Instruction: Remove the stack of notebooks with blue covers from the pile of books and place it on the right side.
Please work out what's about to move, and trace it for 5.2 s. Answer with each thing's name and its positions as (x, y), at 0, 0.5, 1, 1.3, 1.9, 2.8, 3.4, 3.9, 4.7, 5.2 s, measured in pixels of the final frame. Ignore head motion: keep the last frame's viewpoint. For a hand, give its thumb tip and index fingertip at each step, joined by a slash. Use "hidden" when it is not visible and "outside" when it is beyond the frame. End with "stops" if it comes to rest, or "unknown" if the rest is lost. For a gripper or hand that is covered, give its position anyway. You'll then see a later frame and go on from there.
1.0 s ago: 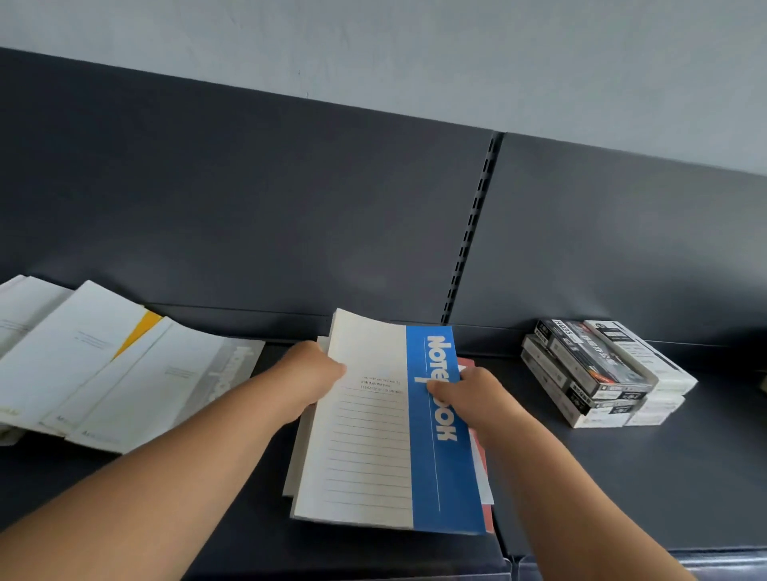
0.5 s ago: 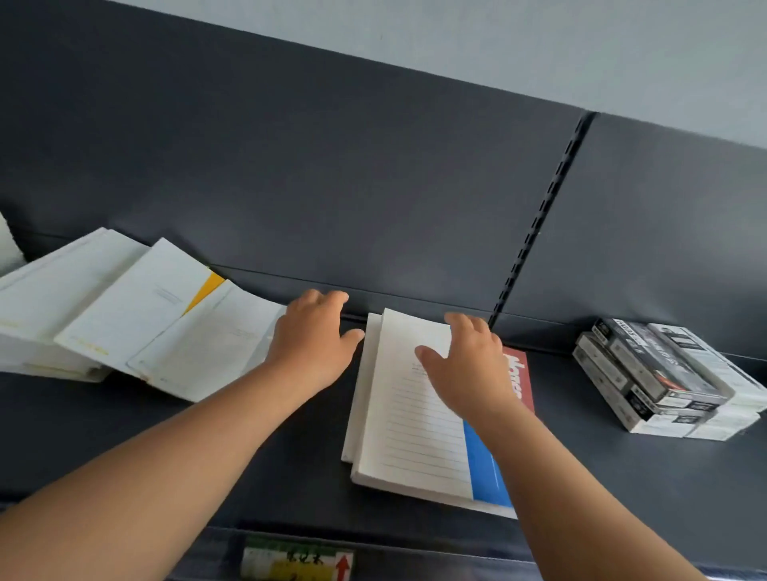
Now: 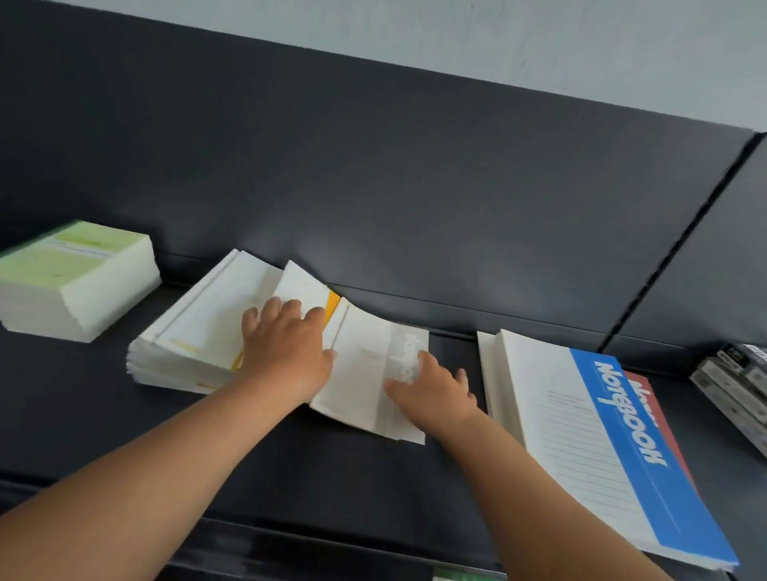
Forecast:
stack of grey-and-white notebooks: (342, 357) (316, 351) (293, 334) (262, 326) (252, 322) (245, 319) (253, 317) (258, 316) (233, 311) (233, 311)
left hand: (335, 339)/(320, 311) (300, 330)/(284, 299) (247, 308)/(244, 273) (207, 306)/(203, 282) (211, 286)/(206, 254) (176, 392)/(200, 285) (189, 367)/(186, 261) (239, 362)/(240, 264) (512, 380)/(459, 348) (556, 395)/(509, 379)
right hand: (390, 377)/(418, 355) (328, 368)/(369, 341) (322, 335)/(351, 320) (290, 325)/(298, 310) (249, 302)/(263, 301) (216, 364)/(258, 341) (227, 389)/(270, 334) (242, 378)/(295, 301) (562, 385)/(580, 355) (622, 409)/(648, 396)

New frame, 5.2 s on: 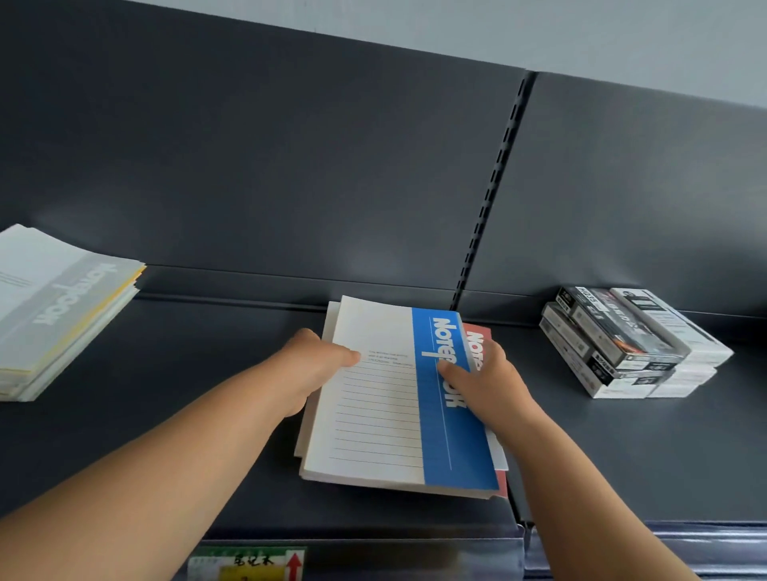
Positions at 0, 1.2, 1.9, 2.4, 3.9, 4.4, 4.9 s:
stack of blue-and-white notebooks: (399, 393) (377, 296) (376, 300) (378, 301) (372, 304) (315, 353) (301, 367)
left hand: (362, 353)/(333, 344) (335, 292)/(329, 247) (343, 198)/(314, 114) (310, 226)/(293, 132) (300, 290)/(314, 261) (262, 294)/(257, 310) (248, 323)/(233, 325)
right hand: (438, 359)/(474, 345) (420, 306)/(438, 282) (428, 211)/(489, 152) (442, 202)/(476, 174) (436, 301)/(440, 281) (362, 320)/(366, 329) (348, 329)/(359, 336)

